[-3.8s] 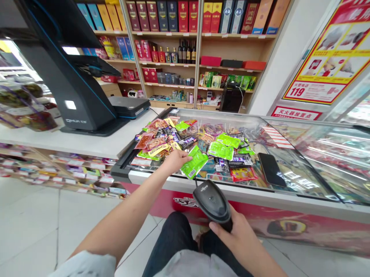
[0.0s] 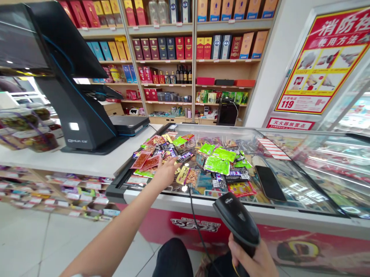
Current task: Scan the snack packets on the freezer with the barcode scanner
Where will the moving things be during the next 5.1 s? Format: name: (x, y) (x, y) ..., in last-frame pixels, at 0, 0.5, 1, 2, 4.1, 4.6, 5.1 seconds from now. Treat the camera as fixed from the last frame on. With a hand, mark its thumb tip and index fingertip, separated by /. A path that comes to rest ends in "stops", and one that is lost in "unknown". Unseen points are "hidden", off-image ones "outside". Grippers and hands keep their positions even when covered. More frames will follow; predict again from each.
black handheld barcode scanner: (238, 222) (233, 218) (226, 214) (216, 213) hidden hidden hidden
yellow-labelled brown snack packet: (187, 176) (190, 176) (184, 172) (186, 172) (206, 149) stops
red-edged snack packet: (150, 163) (150, 163) (150, 163) (150, 163) (143, 159) (140, 168) (170, 165)
left hand: (173, 173)/(181, 169) (187, 179)/(181, 183) (181, 166)/(175, 167) (179, 168)/(176, 169) (147, 171)/(151, 164) (138, 178)/(150, 168) (168, 156)/(167, 159)
right hand: (229, 239)/(230, 246) (226, 234)/(228, 243) (220, 232)/(223, 237) (210, 231)/(212, 228) unknown

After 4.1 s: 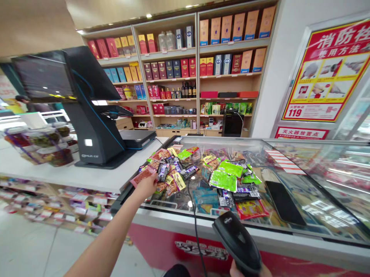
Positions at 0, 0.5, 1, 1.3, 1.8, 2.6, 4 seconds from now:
black handheld barcode scanner: hidden hidden hidden (249, 244) (240, 248) (240, 246) (229, 237)
red-edged snack packet: (149, 174) (146, 183) (174, 181) (197, 197) (199, 210) (200, 196) (197, 191)
left hand: (153, 185)/(157, 178) (144, 194)/(155, 182) (173, 172)/(172, 173) (200, 186)/(193, 189) (204, 203)/(209, 201) (198, 191)/(191, 189) (196, 183)/(192, 181)

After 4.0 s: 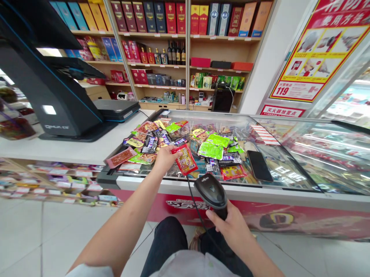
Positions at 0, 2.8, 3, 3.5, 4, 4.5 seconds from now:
black handheld barcode scanner: (212, 194) hidden (217, 200) (214, 199) stops
red-edged snack packet: (185, 159) (236, 149) stops
black and purple snack packet: (178, 142) (172, 145) (174, 153) (179, 166) stops
left hand: (183, 154)/(180, 152) (174, 145)/(167, 138) (174, 151)/(167, 149) (176, 165)/(170, 168) stops

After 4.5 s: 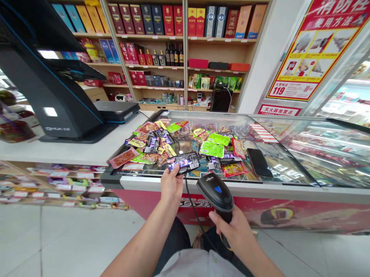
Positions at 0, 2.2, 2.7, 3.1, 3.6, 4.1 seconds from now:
black handheld barcode scanner: (216, 195) hidden hidden hidden (211, 204) (209, 201)
red-edged snack packet: (123, 158) (127, 154) (119, 150) (158, 150) (177, 173) (178, 168)
black and purple snack packet: (183, 163) (243, 158) stops
left hand: (179, 163)/(175, 165) (131, 162)/(134, 157) (122, 157)/(121, 156) (157, 159)/(156, 155) (178, 168)/(182, 168) (179, 162)/(184, 163)

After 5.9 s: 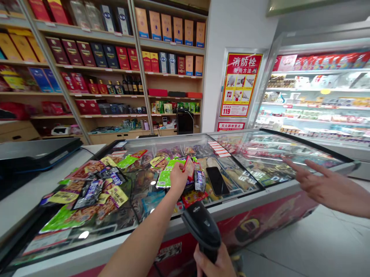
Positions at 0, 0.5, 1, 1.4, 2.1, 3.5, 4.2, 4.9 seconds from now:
black handheld barcode scanner: hidden (206, 219) (191, 193) (153, 159) (166, 168) (160, 162) (161, 167) (160, 166)
black and purple snack packet: (113, 176) (113, 176) (113, 176) (113, 176) (117, 179) hidden (133, 159) (132, 158)
left hand: (185, 170)/(184, 169) (182, 173)/(180, 176) (99, 181)/(93, 180) (109, 180)/(102, 174) (124, 183)/(117, 173) unknown

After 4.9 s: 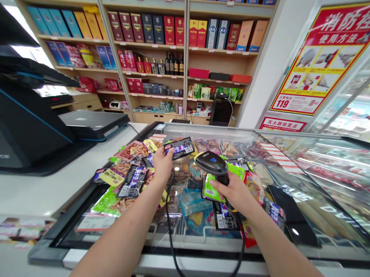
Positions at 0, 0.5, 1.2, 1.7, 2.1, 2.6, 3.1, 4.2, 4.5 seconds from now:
black handheld barcode scanner: (213, 168) (227, 161) (232, 158) (225, 159) (223, 159) (228, 153) hidden (186, 150) (183, 152)
black and purple snack packet: (179, 148) (194, 149) hidden hidden hidden hidden hidden hidden hidden
black and purple snack packet: (149, 161) (149, 161) (149, 161) (154, 170) (161, 157) (184, 145) hidden (144, 146) (143, 148)
left hand: (173, 148)/(172, 150) (190, 148)/(188, 148) (197, 153)/(196, 148) (155, 169)/(152, 158) (155, 153)/(150, 150) (174, 147)/(166, 150) unknown
right hand: (210, 182)/(214, 181) (219, 174)/(222, 184) (223, 171)/(225, 180) (216, 172)/(221, 183) (217, 174)/(214, 182) (163, 204)/(141, 210) unknown

